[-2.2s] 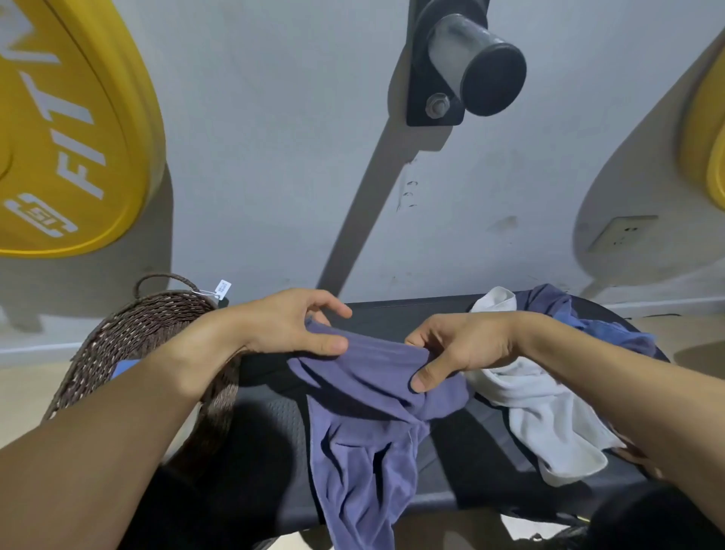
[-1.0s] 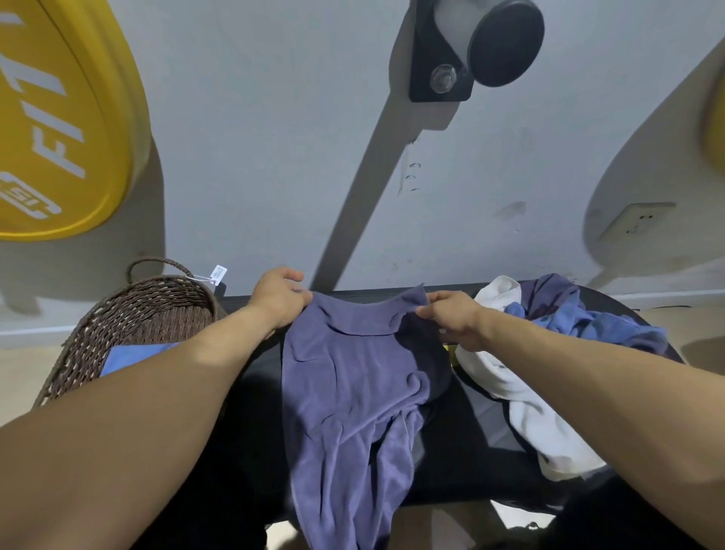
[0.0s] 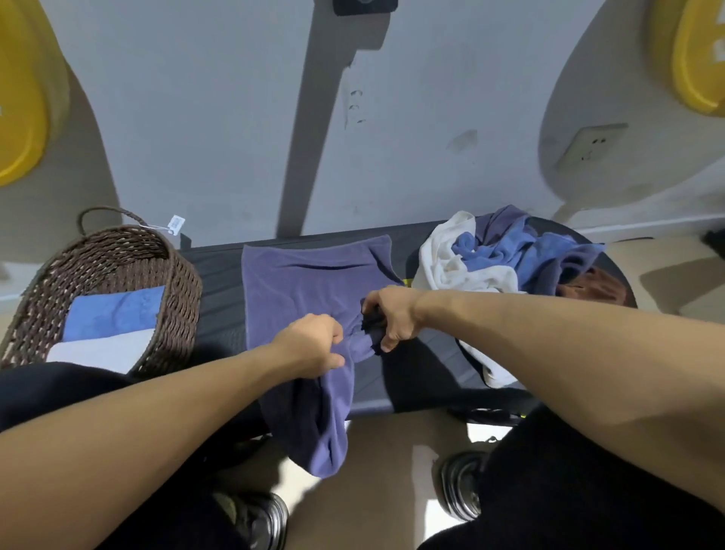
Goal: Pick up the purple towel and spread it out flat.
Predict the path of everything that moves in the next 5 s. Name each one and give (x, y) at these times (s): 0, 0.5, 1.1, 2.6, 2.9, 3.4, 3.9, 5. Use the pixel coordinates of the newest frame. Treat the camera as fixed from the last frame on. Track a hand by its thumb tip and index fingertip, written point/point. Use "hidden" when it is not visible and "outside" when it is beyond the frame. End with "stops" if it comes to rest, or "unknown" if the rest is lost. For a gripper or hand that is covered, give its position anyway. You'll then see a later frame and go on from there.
purple towel: (317, 335) (307, 332) (325, 343) (293, 341) (294, 337) (307, 337) stops
left hand: (341, 357)/(326, 346) (342, 445)/(325, 434) (276, 365)/(270, 357) (223, 403)/(196, 397) (253, 298)/(241, 292) (263, 277)/(254, 257) (262, 277)/(246, 248) (348, 301)/(349, 259)
right hand: (384, 352)/(367, 312) (357, 329)/(364, 317) (422, 341)/(419, 341) (248, 263)/(246, 246) (325, 242)/(326, 232) (359, 249)/(374, 255) (374, 244)/(386, 255) (382, 393)/(387, 377)

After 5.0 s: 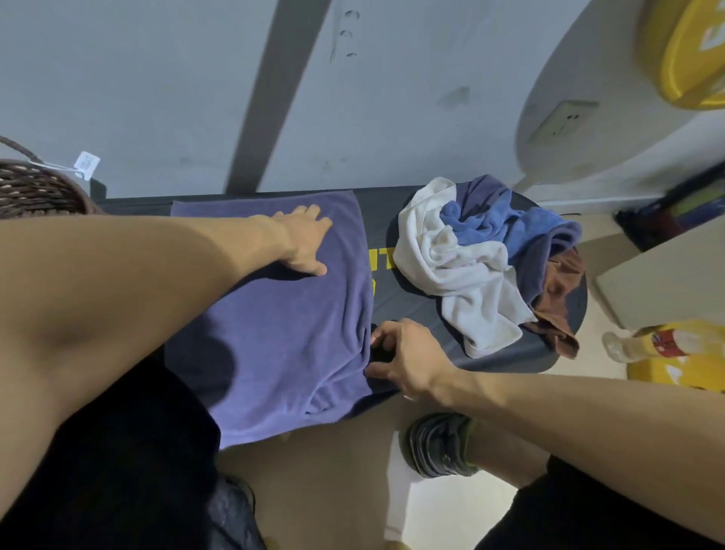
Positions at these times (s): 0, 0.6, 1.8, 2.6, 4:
purple towel: (278, 318) (276, 323) (279, 338) (288, 338) (294, 354)
left hand: (326, 271)/(324, 224) (340, 329)/(358, 276) (185, 437)/(156, 457) (206, 438)/(192, 464) (224, 377)/(208, 406)
right hand: (369, 370)/(374, 354) (401, 409)/(405, 403) (384, 357)/(409, 369) (390, 370)/(403, 379) (269, 434)/(292, 406)

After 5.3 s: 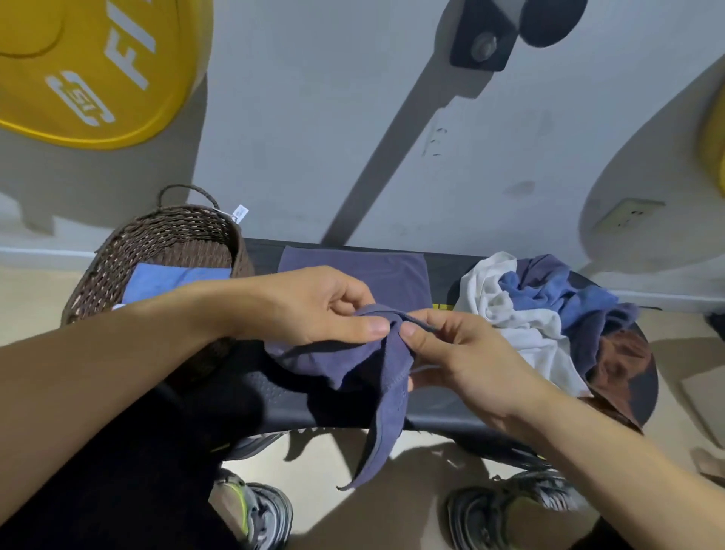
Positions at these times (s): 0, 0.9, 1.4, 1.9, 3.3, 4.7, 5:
purple towel: (360, 340) (362, 334) (370, 322) (368, 319) (354, 327) (360, 323) (368, 324)
left hand: (388, 330)/(367, 337) (360, 223)/(363, 248) (296, 246)/(290, 259) (302, 268)/(296, 271) (282, 245)/(283, 250) (301, 242)/(300, 244) (309, 241)/(301, 247)
right hand: (399, 327)/(384, 339) (370, 399)/(377, 407) (486, 331)/(501, 343) (442, 270)/(444, 286) (417, 249)/(422, 259) (433, 253)/(438, 254) (436, 260)/(445, 265)

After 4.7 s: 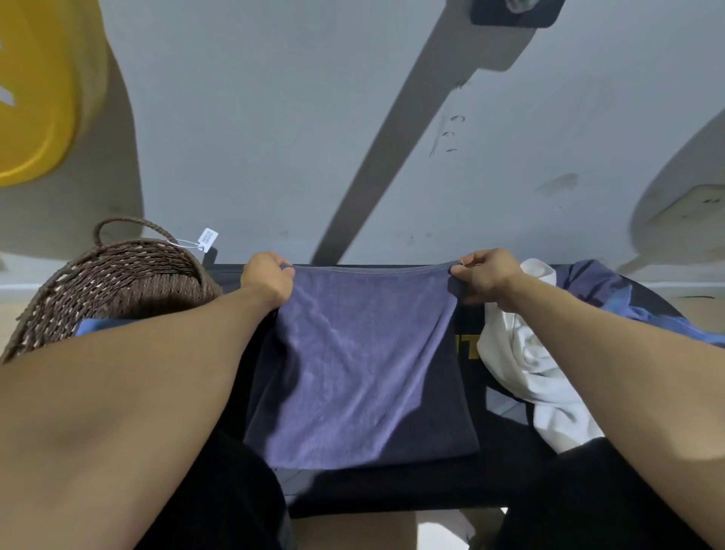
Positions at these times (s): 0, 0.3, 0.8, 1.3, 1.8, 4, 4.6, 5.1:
purple towel: (365, 365) (375, 363) (371, 364) (373, 367) (366, 366) (351, 386) (353, 416) (352, 408)
left hand: (287, 268)/(286, 268) (298, 264)/(289, 270) (305, 312)/(292, 320) (287, 426)/(273, 425) (267, 453)/(268, 477) (233, 473)/(236, 483) (305, 393)/(289, 406) (307, 329)/(294, 298)
right hand: (449, 271)/(457, 273) (453, 276)/(465, 283) (324, 271)/(314, 261) (291, 279)/(296, 274) (284, 268)/(288, 269) (457, 476)/(475, 474) (457, 389)/(471, 393) (424, 306)/(434, 300)

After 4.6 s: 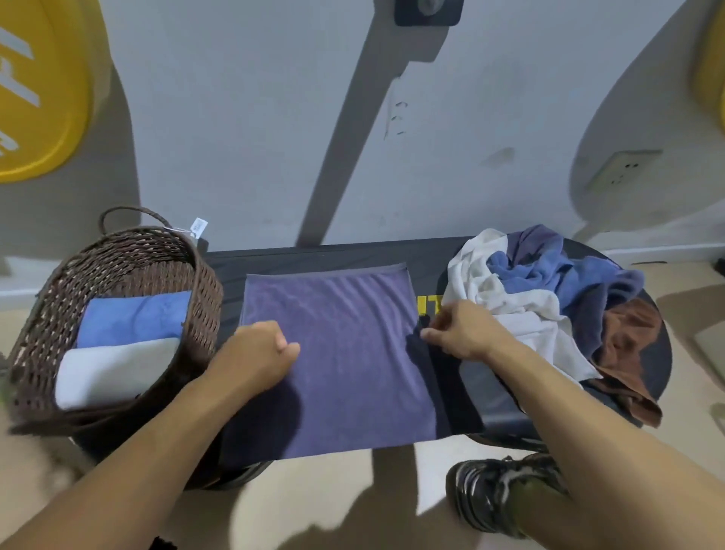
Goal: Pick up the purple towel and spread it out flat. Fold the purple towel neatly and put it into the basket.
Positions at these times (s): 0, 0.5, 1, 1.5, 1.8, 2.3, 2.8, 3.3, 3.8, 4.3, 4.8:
purple towel: (333, 361) (335, 363) (337, 361) (328, 355) (328, 355) (328, 355) (326, 348) (326, 345) (353, 387) stops
left hand: (290, 343)/(277, 355) (291, 297)/(278, 273) (289, 295)/(272, 269) (335, 345)/(321, 306) (288, 361)/(263, 329) (323, 458)/(317, 432) (315, 451)/(312, 428) (254, 443)/(252, 443) (268, 434)/(261, 450) (253, 418)/(248, 445) (246, 384)/(243, 413)
right hand: (422, 333)/(435, 336) (394, 273)/(402, 268) (394, 260)/(406, 269) (361, 330)/(362, 304) (364, 385)/(384, 340) (376, 457)/(362, 399) (380, 409)/(378, 401) (412, 398)/(419, 402) (433, 368)/(439, 372) (443, 363)/(447, 375) (430, 342)/(433, 349)

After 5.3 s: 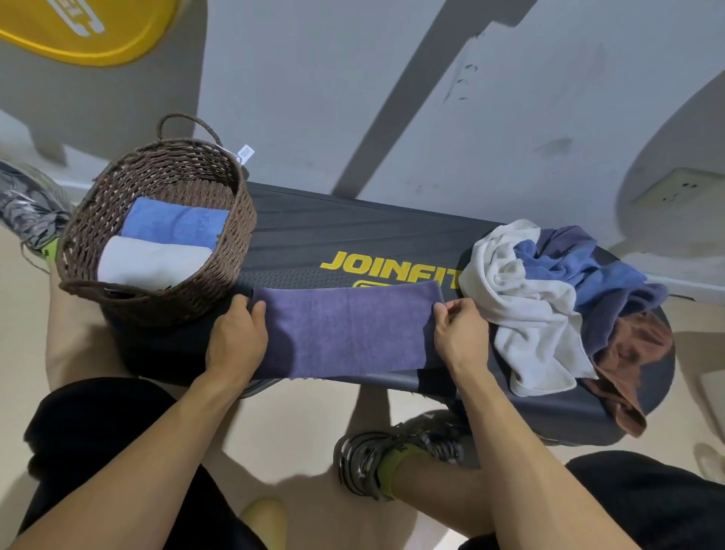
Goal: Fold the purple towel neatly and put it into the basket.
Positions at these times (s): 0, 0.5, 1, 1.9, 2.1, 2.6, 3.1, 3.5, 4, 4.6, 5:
purple towel: (347, 331) (352, 332) (348, 332) (347, 336) (347, 336) (375, 334) (383, 335) (350, 335) (350, 336) (342, 331) (333, 333)
left hand: (258, 302)/(252, 315) (272, 353)/(258, 345) (252, 339)/(236, 344) (357, 352)/(341, 310) (358, 353)/(341, 309) (367, 334)/(360, 298) (379, 341)/(370, 298) (354, 301)/(370, 298) (341, 311)/(342, 311) (309, 312)/(313, 308) (297, 316)/(292, 317)
right hand: (442, 303)/(446, 311) (440, 321)/(442, 342) (441, 327)/(447, 337) (416, 318)/(434, 333) (422, 307)/(431, 316) (463, 297)/(474, 312) (468, 300)/(474, 314) (389, 303)/(396, 297) (366, 339)/(370, 315) (369, 343)/(365, 324) (350, 362)/(348, 329)

